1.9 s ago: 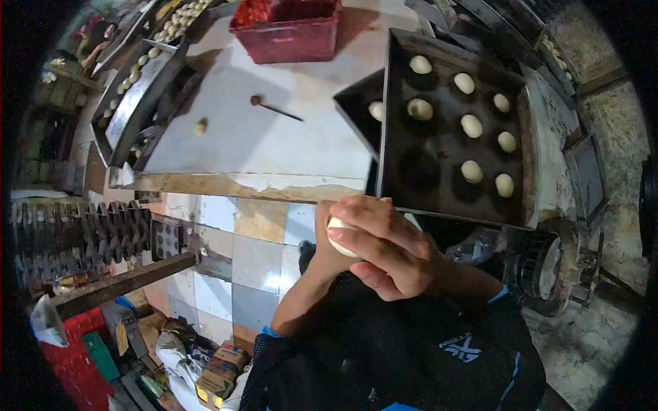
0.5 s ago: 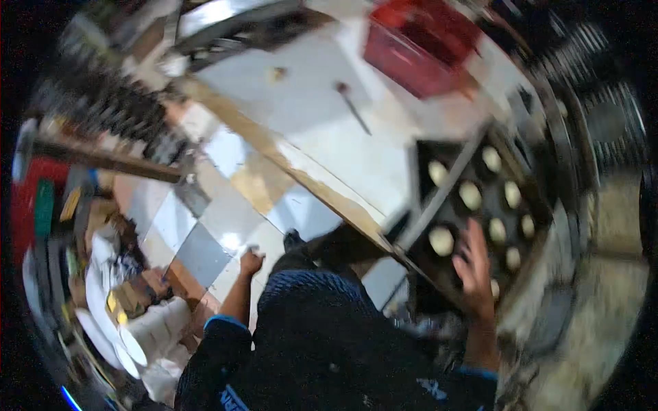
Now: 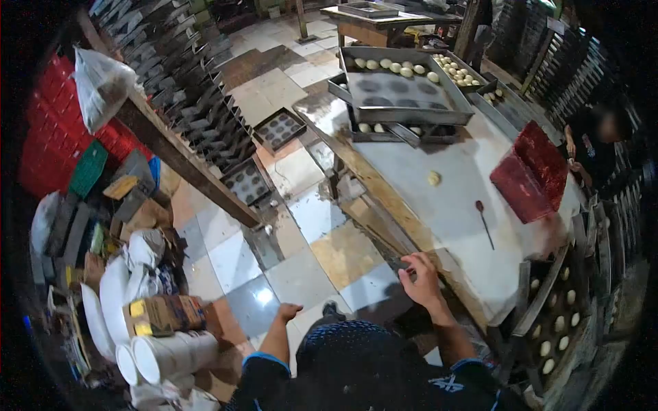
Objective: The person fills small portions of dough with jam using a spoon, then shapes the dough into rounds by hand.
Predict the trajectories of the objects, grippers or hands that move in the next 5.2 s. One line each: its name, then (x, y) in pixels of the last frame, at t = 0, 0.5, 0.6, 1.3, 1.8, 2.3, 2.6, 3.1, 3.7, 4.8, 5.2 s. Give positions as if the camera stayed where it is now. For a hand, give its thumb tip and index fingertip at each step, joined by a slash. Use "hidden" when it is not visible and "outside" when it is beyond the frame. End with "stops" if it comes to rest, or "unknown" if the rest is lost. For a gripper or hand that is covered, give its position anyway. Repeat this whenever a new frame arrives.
metal spoon: (484, 223) (484, 223) (484, 223) (484, 223) (484, 223) (484, 223) (481, 222) (529, 163) (516, 159) (483, 200) (483, 204)
dough ball: (407, 72) (407, 72) (407, 72) (305, 85) (327, 168) (472, 235) (477, 200) (474, 162) (468, 161) (481, 166) (490, 164)
left hand: (302, 306)/(299, 310) (289, 221)/(287, 222) (274, 227)/(271, 229) (269, 136)/(275, 135) (321, 156)/(331, 138) (471, 223)/(474, 233) (484, 189)/(486, 198) (482, 151)/(479, 157) (474, 145)/(472, 154) (486, 151)/(488, 158) (494, 179)/(491, 152)
right hand: (405, 271)/(408, 261) (384, 105)/(386, 103) (395, 56)/(399, 53) (302, 87)/(304, 75) (333, 152)/(333, 150) (503, 216)/(495, 211) (486, 226)/(491, 224) (535, 163)/(534, 163) (528, 158)/(527, 160) (497, 186)/(496, 186) (500, 164)/(505, 163)

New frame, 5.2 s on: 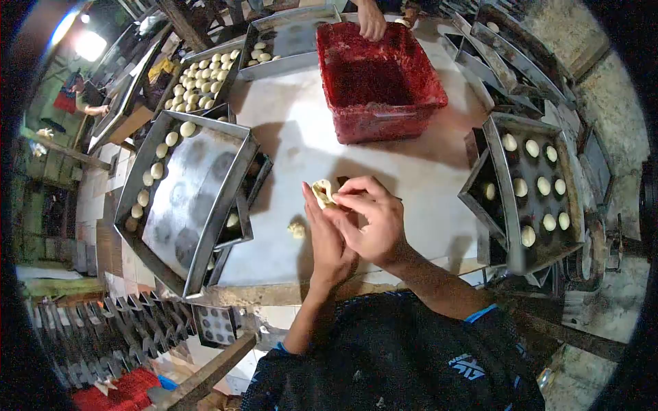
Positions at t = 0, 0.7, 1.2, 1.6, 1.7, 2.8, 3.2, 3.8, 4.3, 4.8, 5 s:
metal spoon: (362, 185) (368, 187) (368, 187) (368, 187) (368, 187) (368, 187) (368, 187) (368, 187) (356, 139) (349, 97) (347, 85)
dough ball: (324, 193) (370, 343) (250, 355) (163, 317) (164, 290) (172, 190) stops
dough ball: (188, 128) (188, 128) (188, 128) (188, 128) (188, 128) (155, 169) (232, 281) (360, 263) (316, 190) (302, 182) (298, 179)
left hand: (347, 216)/(308, 186) (409, 359)/(389, 339) (255, 392)/(197, 351) (146, 293)/(150, 304) (157, 277)/(157, 283) (145, 245)/(137, 238) (220, 307)/(187, 273) (347, 269)/(360, 261) (300, 184)/(315, 176) (287, 173)/(296, 168) (286, 169)/(294, 166)
right hand: (335, 211)/(340, 197) (398, 378)/(404, 365) (259, 381)/(247, 376) (148, 304)/(141, 294) (137, 298)/(122, 289) (149, 177)/(140, 168) (209, 293)/(203, 277) (373, 228)/(362, 225) (379, 143)/(372, 135) (347, 85)/(346, 86) (356, 82)/(359, 84)

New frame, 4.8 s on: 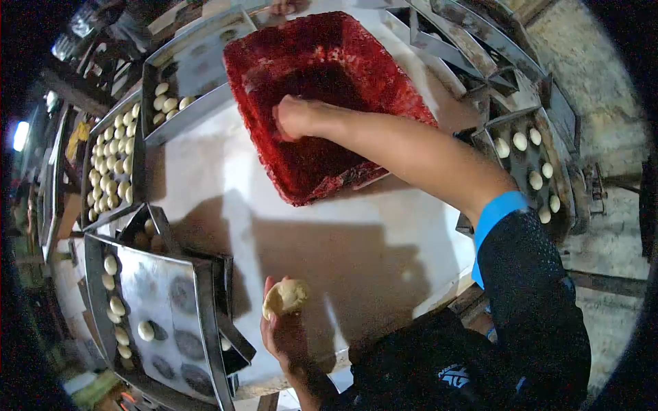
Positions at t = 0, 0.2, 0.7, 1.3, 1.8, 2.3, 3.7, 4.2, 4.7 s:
metal spoon: (298, 149) (288, 126) (338, 255) (362, 258) stops
dough ball: (286, 298) (278, 295) (310, 272) (358, 327) (446, 395) outside (160, 393) (157, 367) (157, 367)
dough ball: (117, 306) (117, 306) (117, 306) (117, 306) (117, 306) (117, 306) (117, 306) (116, 307) outside
left hand: (270, 316)/(269, 280) (266, 309)/(265, 278) (285, 291)/(295, 260) (350, 359)/(341, 326) outside/(426, 400) outside outside outside outside
right hand: (289, 129)/(287, 128) (299, 119)/(304, 118) (380, 261)/(361, 250) (394, 317)/(381, 308) (480, 399)/(481, 399) outside outside/(155, 402) (120, 322)/(102, 310) outside

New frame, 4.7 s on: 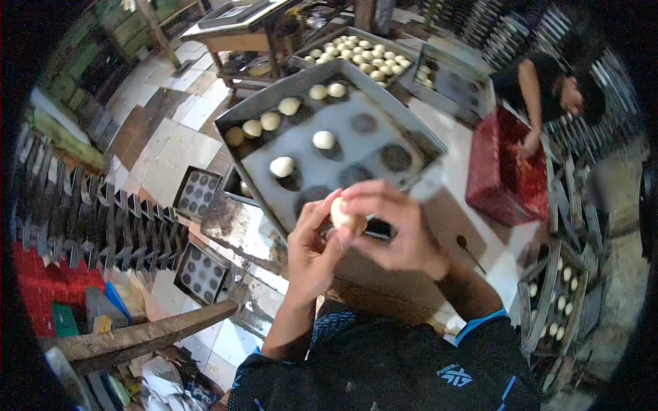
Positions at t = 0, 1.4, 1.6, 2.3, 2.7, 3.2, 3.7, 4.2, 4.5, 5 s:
metal spoon: (471, 254) (528, 191) (513, 173) (488, 163) (517, 190) (470, 236) (470, 244) (469, 251) stops
dough ball: (347, 215) (462, 228) (459, 221) (458, 214) (475, 201) (460, 226) (487, 261) (482, 359) (435, 364) (311, 321)
left hand: (350, 229)/(337, 196) (477, 222)/(466, 213) (473, 217)/(461, 209) (472, 206)/(459, 200) (490, 191)/(484, 188) (472, 219)/(472, 218) (506, 282)/(496, 253) (502, 379)/(504, 363) (462, 383)/(455, 358) (352, 368)/(295, 294)
right hand: (359, 236)/(349, 201) (534, 209)/(533, 202) (518, 179)/(517, 178) (496, 165)/(496, 166) (529, 198)/(523, 199) (479, 254)/(481, 240) (513, 278)/(516, 269) (510, 374)/(512, 357) (459, 391)/(477, 378) (333, 350)/(332, 345)

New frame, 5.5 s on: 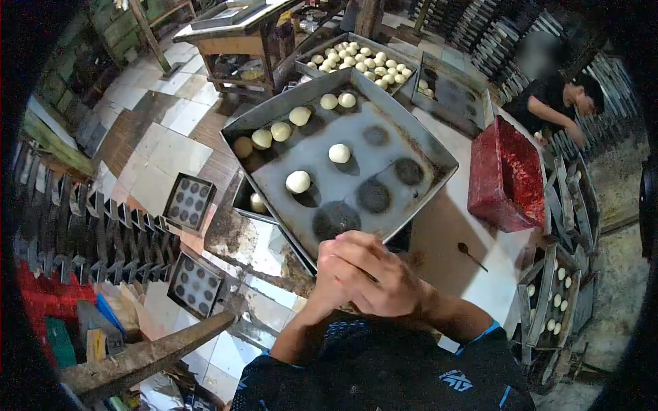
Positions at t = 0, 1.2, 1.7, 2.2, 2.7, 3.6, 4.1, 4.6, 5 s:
dough ball: (347, 100) (364, 173) (495, 319) (483, 317) (412, 277) (421, 260) (443, 270) (463, 279) (447, 268)
left hand: (366, 255)/(361, 253) (350, 216)/(349, 202) (515, 339)/(513, 308) (484, 320)/(485, 313) (414, 277)/(415, 262) (423, 261)/(431, 257) (447, 268)/(448, 267) (467, 282)/(466, 274) (454, 266)/(452, 261)
right hand: (345, 275)/(337, 258) (373, 181)/(359, 156) (512, 311)/(498, 304) (507, 301)/(490, 297) (435, 270)/(436, 265) (426, 270)/(425, 267) (467, 283)/(461, 271) (486, 253)/(483, 247) (480, 259)/(481, 256)

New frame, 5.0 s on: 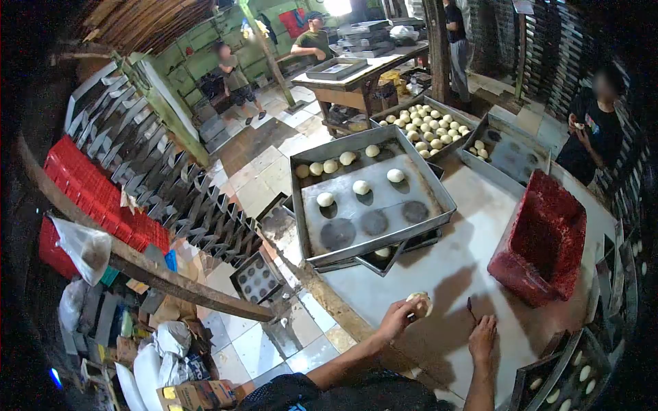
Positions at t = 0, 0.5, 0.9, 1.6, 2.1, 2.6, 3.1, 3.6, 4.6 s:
metal spoon: (475, 317) (513, 275) (540, 235) (527, 232) (508, 266) (462, 289) (462, 292) (476, 319) (476, 319)
dough ball: (419, 305) (473, 309) (454, 285) (449, 272) (471, 255) (447, 279) (438, 281) (426, 266) outside
left hand: (418, 300)/(425, 298) (470, 315)/(482, 305) (451, 280)/(461, 282) (447, 268)/(451, 263) (467, 248)/(477, 247) (440, 270)/(451, 268) (434, 274)/(445, 273) (415, 259)/(426, 251) outside/(376, 409)
right hand: (483, 324)/(486, 321) (505, 294)/(505, 284) (545, 242)/(546, 241) (531, 234)/(535, 238) (519, 268)/(514, 268) (472, 305)/(469, 289) (472, 308)/(468, 291) (462, 295)/(465, 284) outside/(390, 407)

